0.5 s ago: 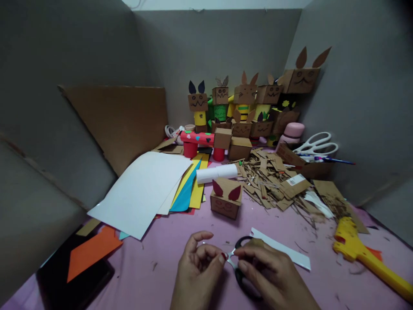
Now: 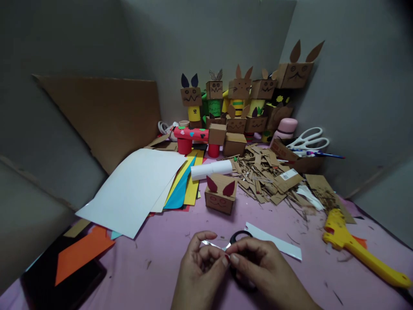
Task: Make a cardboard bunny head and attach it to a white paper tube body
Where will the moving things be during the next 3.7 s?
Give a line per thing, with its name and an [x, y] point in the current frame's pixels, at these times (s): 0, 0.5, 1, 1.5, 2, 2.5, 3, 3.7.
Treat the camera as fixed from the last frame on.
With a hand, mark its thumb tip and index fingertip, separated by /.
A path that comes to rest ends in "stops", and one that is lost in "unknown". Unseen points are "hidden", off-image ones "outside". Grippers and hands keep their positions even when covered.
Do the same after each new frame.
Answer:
cardboard bunny head with pink ears: [221, 197] [221, 197] [221, 197] [221, 197] [221, 197] [221, 197] [219, 198] [223, 206]
right hand: [226, 256]/[224, 261] [226, 254]/[223, 260] [227, 258]/[224, 262] [228, 254]/[223, 261] [232, 254]/[222, 257] [242, 228]/[240, 235] [245, 218]/[241, 226] [251, 200]/[254, 206]

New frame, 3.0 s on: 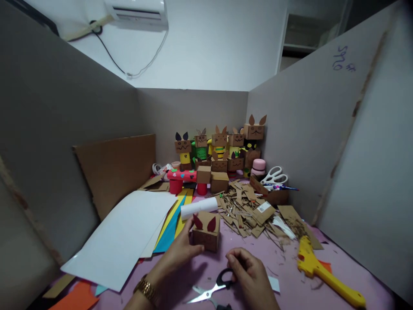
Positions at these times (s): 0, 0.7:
cardboard bunny head with pink ears: [206, 235] [210, 243]
left hand: [206, 244]/[201, 215] [206, 239]/[206, 231]
right hand: [227, 252]/[227, 263] [237, 236]/[240, 242]

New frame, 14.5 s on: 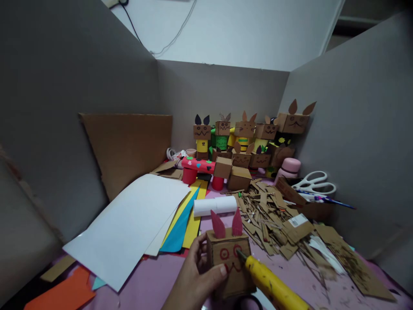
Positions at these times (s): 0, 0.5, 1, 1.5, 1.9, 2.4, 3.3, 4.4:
cardboard bunny head with pink ears: [230, 263] [225, 253] [219, 242] [222, 245] [224, 250] [229, 257] [241, 278] [243, 283]
yellow hot glue gun: hidden hidden [379, 302] outside stops
left hand: [226, 262]/[214, 232] [219, 248]/[210, 230] [222, 249]/[211, 223] [221, 245]/[212, 223] [220, 246]/[210, 224] [223, 250]/[212, 228] [238, 276]/[225, 248] [241, 280]/[231, 254]

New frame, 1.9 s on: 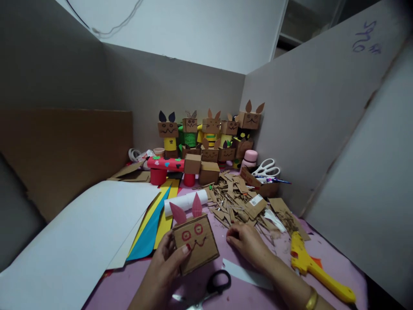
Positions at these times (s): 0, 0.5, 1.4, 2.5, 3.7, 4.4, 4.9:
cardboard bunny head with pink ears: [195, 244] [199, 248] [210, 263] [212, 267] [211, 265] [211, 265] [215, 267]
left hand: [189, 240]/[181, 223] [193, 244]/[184, 226] [207, 261]/[197, 242] [209, 264]/[202, 245] [206, 265]/[196, 242] [206, 266]/[196, 243] [210, 269]/[201, 242]
right hand: [230, 237]/[226, 240] [231, 238]/[227, 242] [226, 244]/[227, 254] [226, 255]/[227, 254] [232, 264]/[220, 252] [232, 265]/[218, 254] [226, 248]/[229, 224]

